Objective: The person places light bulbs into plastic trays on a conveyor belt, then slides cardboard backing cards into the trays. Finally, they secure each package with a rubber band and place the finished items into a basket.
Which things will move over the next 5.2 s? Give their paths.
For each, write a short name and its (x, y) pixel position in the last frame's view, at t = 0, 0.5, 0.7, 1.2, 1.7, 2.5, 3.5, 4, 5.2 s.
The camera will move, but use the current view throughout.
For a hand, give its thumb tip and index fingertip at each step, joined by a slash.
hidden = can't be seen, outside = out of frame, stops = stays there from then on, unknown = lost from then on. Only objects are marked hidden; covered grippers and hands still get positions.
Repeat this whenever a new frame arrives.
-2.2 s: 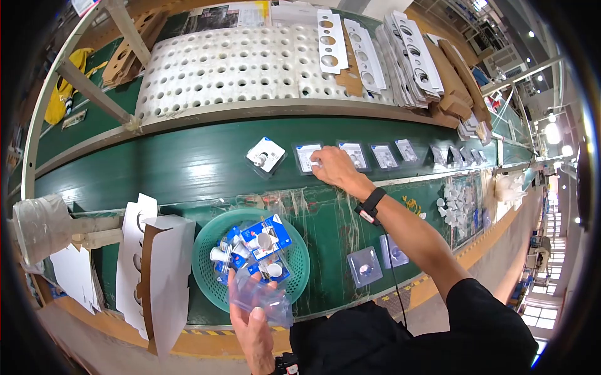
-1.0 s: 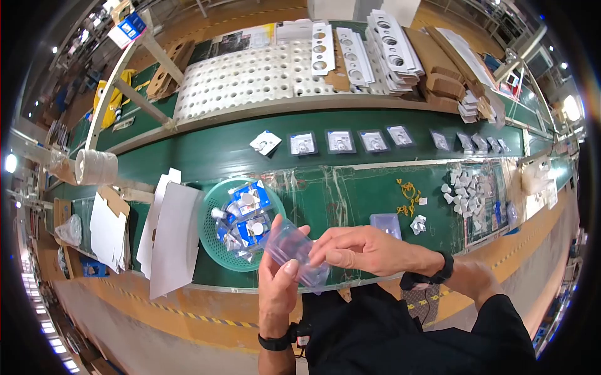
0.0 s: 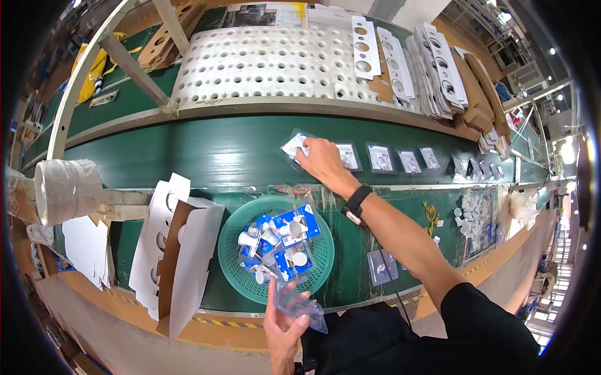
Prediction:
stack of clear plastic trays: (300, 306) (287, 297) (299, 296) (443, 253) (513, 238) (501, 233) stops
blue and white bulb package: (297, 147) (302, 147) (302, 149) (302, 150) (302, 150) (302, 150) (302, 150) (297, 148) (513, 294)
left hand: (307, 315)/(274, 280) (291, 306)/(263, 274) (304, 308)/(273, 270) (460, 255)/(434, 232) (496, 272)/(490, 261) (486, 264)/(481, 257) (335, 175)/(304, 180) (294, 151)/(266, 167) (510, 301)/(505, 294)
right hand: (298, 151)/(306, 149) (286, 165)/(299, 153) (297, 171)/(306, 158) (462, 272)/(463, 262) (510, 248)/(512, 244) (504, 244)/(504, 241) (479, 261)/(476, 253) (456, 284)/(453, 275) (524, 294)/(528, 286)

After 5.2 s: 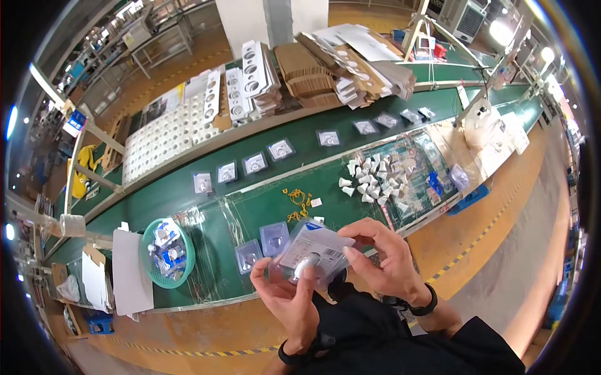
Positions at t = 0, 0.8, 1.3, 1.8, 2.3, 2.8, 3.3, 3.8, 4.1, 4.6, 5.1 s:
blue and white bulb package: (313, 253) (318, 282) (283, 279) (299, 273) (324, 257) (313, 266) (281, 262) (272, 267) (279, 268) (285, 279) (289, 279)
small white label: (316, 202) (316, 202) (316, 202) (316, 202) (316, 202) (315, 202) (326, 218) (321, 222) (307, 236) (318, 243) (319, 239)
left hand: (308, 267)/(270, 252) (317, 299)/(281, 276) (261, 284)/(276, 262) (291, 280)/(308, 277) (332, 272)/(326, 263) (322, 273)/(312, 271) (290, 269)/(286, 264) (278, 276)/(276, 269) (289, 279)/(286, 269) (298, 297)/(290, 280) (305, 294)/(297, 278)
right hand: (349, 251)/(343, 233) (353, 284)/(353, 265) (295, 288)/(283, 234) (299, 266)/(299, 252) (338, 243)/(331, 229) (323, 204)/(320, 197) (327, 217)/(322, 210) (318, 216)/(314, 216) (308, 238)/(298, 229) (325, 236)/(316, 231) (320, 244)/(315, 236)

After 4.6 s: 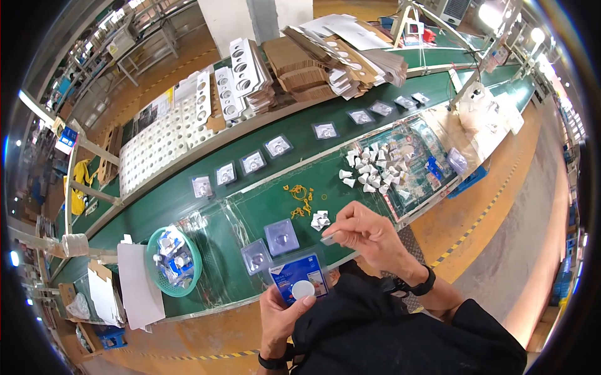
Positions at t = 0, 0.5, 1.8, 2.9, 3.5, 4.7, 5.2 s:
blue and white bulb package: (299, 279) (303, 279) (290, 290) (281, 288) (275, 277) (267, 268) (278, 281)
small white label: (329, 240) (327, 237) (295, 280) (281, 291) (277, 280) (271, 271) (266, 278)
yellow rubber band: hidden hidden hidden hidden hidden (289, 184) (269, 265)
left hand: (313, 296)/(304, 280) (321, 292)/(311, 277) (311, 323)/(303, 289) (293, 301)/(281, 292) (288, 288)/(279, 282) (281, 278)/(276, 274) (296, 294)/(289, 280)
right hand: (337, 234)/(327, 230) (332, 242)/(326, 234) (314, 281)/(298, 273) (325, 201)/(326, 200) (319, 191)/(319, 191) (290, 181)/(287, 179) (277, 279)/(254, 251)

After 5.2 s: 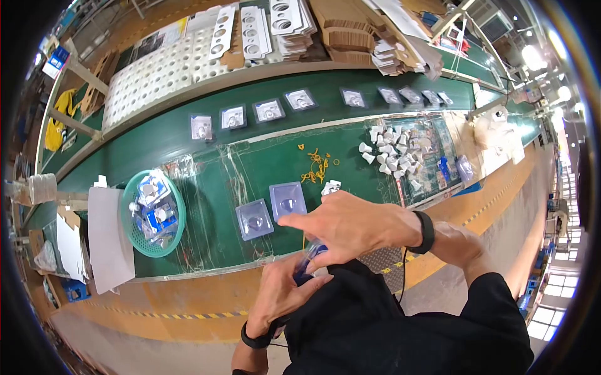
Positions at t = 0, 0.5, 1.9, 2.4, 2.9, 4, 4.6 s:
blue and white bulb package: (310, 262) (289, 275) (362, 297) (341, 289) (198, 262) (162, 213) (162, 213)
small white label: (288, 255) (286, 269) hidden (337, 283) hidden hidden hidden
yellow rubber band: (304, 242) (334, 262) hidden (337, 289) hidden hidden hidden
left hand: (328, 279)/(318, 261) (296, 298)/(282, 265) (370, 305)/(364, 287) (347, 305)/(315, 274) (190, 268)/(200, 265) (178, 222)/(173, 221) (226, 187)/(218, 188)
right hand: (312, 260)/(287, 221) (402, 222)/(397, 241) (376, 302)/(370, 282) (374, 265)/(363, 251) (263, 240)/(270, 249) (349, 189)/(350, 189) (311, 158)/(309, 156)

